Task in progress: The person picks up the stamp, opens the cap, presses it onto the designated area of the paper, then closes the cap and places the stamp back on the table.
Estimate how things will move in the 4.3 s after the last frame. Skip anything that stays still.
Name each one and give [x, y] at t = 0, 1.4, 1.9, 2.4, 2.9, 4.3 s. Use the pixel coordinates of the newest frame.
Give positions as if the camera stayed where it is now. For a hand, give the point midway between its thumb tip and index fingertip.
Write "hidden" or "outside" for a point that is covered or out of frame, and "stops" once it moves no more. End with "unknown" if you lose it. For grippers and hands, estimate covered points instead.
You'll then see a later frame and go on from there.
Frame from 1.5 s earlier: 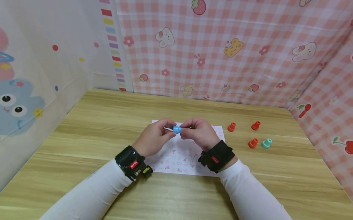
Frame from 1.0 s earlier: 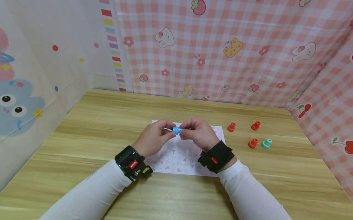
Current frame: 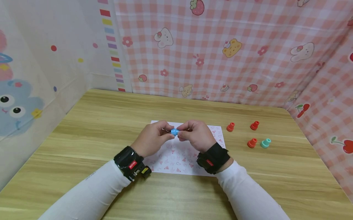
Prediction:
blue stamp: [175, 132] [211, 123] [223, 126] [229, 132] [231, 134] [232, 134]
left hand: [174, 132] [166, 128] [164, 128] unknown
right hand: [176, 131] [210, 120] [222, 123] [228, 128] [229, 130] [240, 117]

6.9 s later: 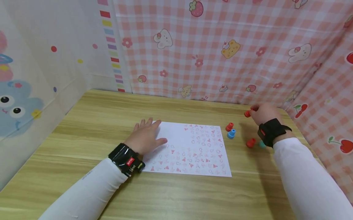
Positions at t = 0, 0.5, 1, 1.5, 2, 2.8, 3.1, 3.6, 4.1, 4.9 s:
red stamp: [248, 114] [230, 109] [211, 115] [196, 123] [184, 127] [178, 131] stops
right hand: [246, 111] [230, 107] [212, 114] [197, 121] [186, 125] [180, 129] [179, 130] stops

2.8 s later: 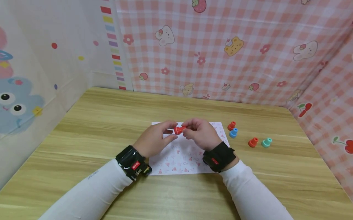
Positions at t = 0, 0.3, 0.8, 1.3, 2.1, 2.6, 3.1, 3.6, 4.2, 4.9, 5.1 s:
red stamp: [180, 130] [179, 131] [179, 132] [180, 130] [180, 130] [181, 130] [187, 125] [191, 120] [191, 122] [190, 126] [190, 127]
red stamp cap: [176, 131] [175, 132] [175, 132] [176, 130] [176, 131] [175, 130] [171, 127] [169, 125] stops
left hand: [178, 130] [178, 131] [178, 132] [178, 130] [177, 132] [176, 131] [173, 128] stops
right hand: [182, 128] [181, 129] [179, 131] [179, 130] [179, 131] [180, 130] [186, 123] [189, 118] [188, 120] [187, 123] [187, 125]

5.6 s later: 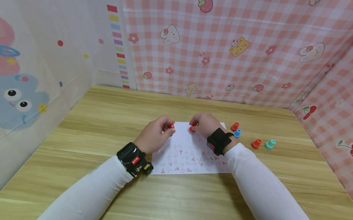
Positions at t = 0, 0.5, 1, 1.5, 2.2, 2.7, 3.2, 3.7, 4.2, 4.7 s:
red stamp: [192, 129] [192, 130] [192, 130] [192, 130] [192, 130] [192, 130] [192, 130] [192, 130] [197, 121] [199, 121]
right hand: [190, 126] [190, 127] [190, 128] [190, 128] [190, 128] [190, 128] [190, 128] [190, 128] [195, 119] [199, 120]

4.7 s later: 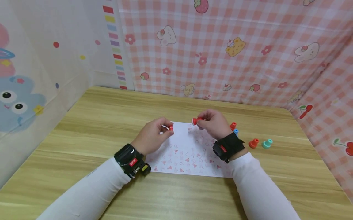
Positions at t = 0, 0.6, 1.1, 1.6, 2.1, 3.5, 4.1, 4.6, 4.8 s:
red stamp: [196, 121] [187, 126] [182, 130] [181, 131] [180, 131] [180, 133] [180, 131] [188, 126] [198, 124]
red stamp cap: [171, 128] [173, 129] [176, 130] [176, 130] [177, 131] [176, 133] [176, 131] [184, 127] [194, 125]
right hand: [196, 120] [187, 125] [182, 130] [181, 131] [180, 131] [180, 133] [180, 131] [188, 125] [197, 121]

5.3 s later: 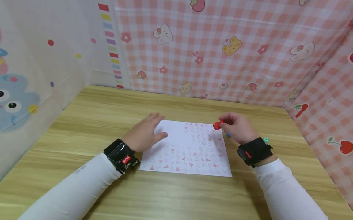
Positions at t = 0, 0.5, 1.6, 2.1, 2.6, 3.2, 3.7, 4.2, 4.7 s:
red stamp: [218, 125] [231, 130] [232, 140] stops
red stamp: [249, 142] [249, 142] [249, 142] [249, 142] [249, 142] [249, 142] [249, 143] [249, 134] [239, 127]
right hand: [216, 122] [229, 127] [227, 136] [228, 137] [239, 128] [245, 132] [244, 135] [245, 128] [237, 121]

